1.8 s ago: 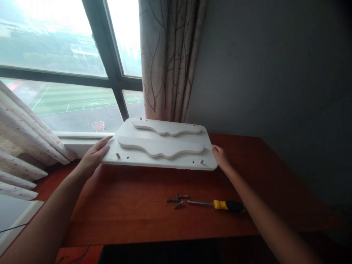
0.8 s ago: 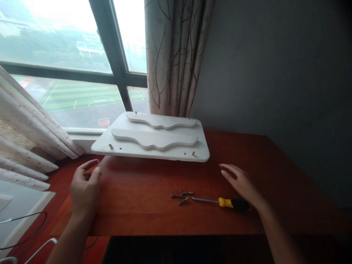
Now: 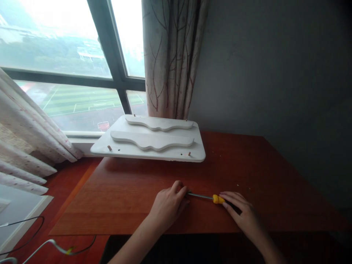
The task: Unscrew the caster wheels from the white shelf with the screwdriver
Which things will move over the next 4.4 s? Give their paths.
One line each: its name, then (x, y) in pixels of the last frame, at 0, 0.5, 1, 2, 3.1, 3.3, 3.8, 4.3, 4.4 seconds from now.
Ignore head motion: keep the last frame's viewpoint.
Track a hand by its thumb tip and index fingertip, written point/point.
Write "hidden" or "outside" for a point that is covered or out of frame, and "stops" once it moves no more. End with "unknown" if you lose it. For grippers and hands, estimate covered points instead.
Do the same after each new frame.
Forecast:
yellow and black screwdriver: (217, 199) (217, 199) (217, 199) (162, 177) (159, 178) stops
bunch of metal screws: (186, 194) (187, 192) (188, 192) (130, 174) (124, 176) stops
left hand: (185, 201)/(187, 191) (190, 207)/(188, 191) (185, 202)/(189, 192) (130, 176)/(130, 172) (168, 199)/(176, 193) (176, 197)/(180, 196) (179, 198)/(175, 208) stops
right hand: (225, 202)/(219, 197) (225, 202)/(219, 196) (225, 203)/(219, 197) (168, 180)/(164, 176) (180, 183)/(176, 172) (190, 183)/(186, 177) (184, 198)/(189, 212) stops

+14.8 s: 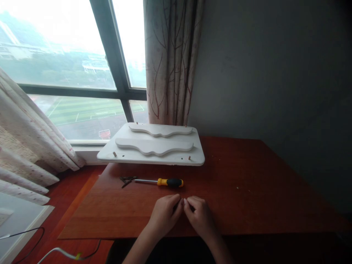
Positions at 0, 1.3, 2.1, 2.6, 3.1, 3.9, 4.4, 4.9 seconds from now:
yellow and black screwdriver: (161, 182) (161, 182) (161, 182) (161, 182) (161, 182) (162, 185) (168, 190) (176, 194)
bunch of metal screws: (128, 180) (128, 180) (128, 180) (128, 180) (130, 178) (132, 181) (137, 186) (145, 192)
left hand: (181, 201)/(176, 211) (181, 202)/(176, 212) (181, 202)/(176, 212) (177, 198)/(172, 210) (128, 179)/(125, 173) (132, 183)/(133, 179) (136, 189)/(137, 187) (142, 194)/(144, 192)
right hand: (186, 201)/(191, 213) (187, 202)/(191, 214) (186, 202)/(190, 214) (186, 201)/(191, 214) (187, 188)/(183, 184) (176, 190)/(166, 185) (183, 195)/(173, 190) (194, 201)/(183, 195)

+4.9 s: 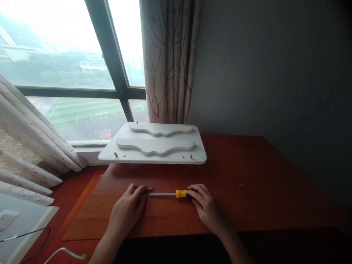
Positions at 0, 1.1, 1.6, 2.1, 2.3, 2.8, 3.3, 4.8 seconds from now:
yellow and black screwdriver: (179, 194) (189, 200) (190, 199) (190, 200) (191, 200) (192, 201) (191, 201) (190, 198)
bunch of metal screws: (147, 191) (157, 199) (159, 199) (158, 199) (159, 199) (159, 201) (158, 202) (153, 203)
left hand: (145, 194)/(147, 191) (154, 203)/(157, 198) (156, 203)/(157, 199) (155, 203)/(157, 198) (156, 203)/(157, 199) stops
right hand: (197, 199)/(186, 194) (207, 207)/(196, 199) (208, 207)/(197, 198) (207, 207)/(196, 198) (208, 209)/(197, 199) (209, 209)/(197, 199) (208, 209)/(197, 200) (216, 174)/(212, 170)

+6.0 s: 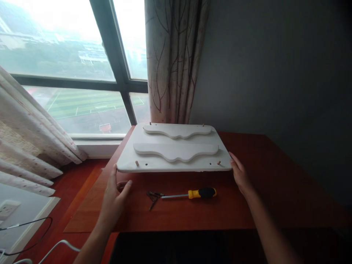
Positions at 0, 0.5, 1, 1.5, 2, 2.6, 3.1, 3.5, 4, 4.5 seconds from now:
white shelf board: (174, 147) (181, 155) stops
white wavy rail: (178, 132) (184, 137) (183, 138) (184, 138) (184, 134) (183, 125) stops
left hand: (133, 179)/(116, 164) (135, 192)/(115, 176) (125, 150)/(124, 146) (157, 140)/(157, 130) (155, 136)/(157, 131) (154, 126)/(153, 123) (158, 122)/(156, 121) stops
right hand: (231, 159)/(229, 152) (243, 172)/(240, 164) (230, 148)/(229, 142) (213, 141)/(212, 133) (214, 137)/(212, 131) (215, 128)/(212, 127) (212, 123)/(211, 123) (210, 123)/(211, 123) (211, 124)/(211, 123) (213, 125)/(213, 123)

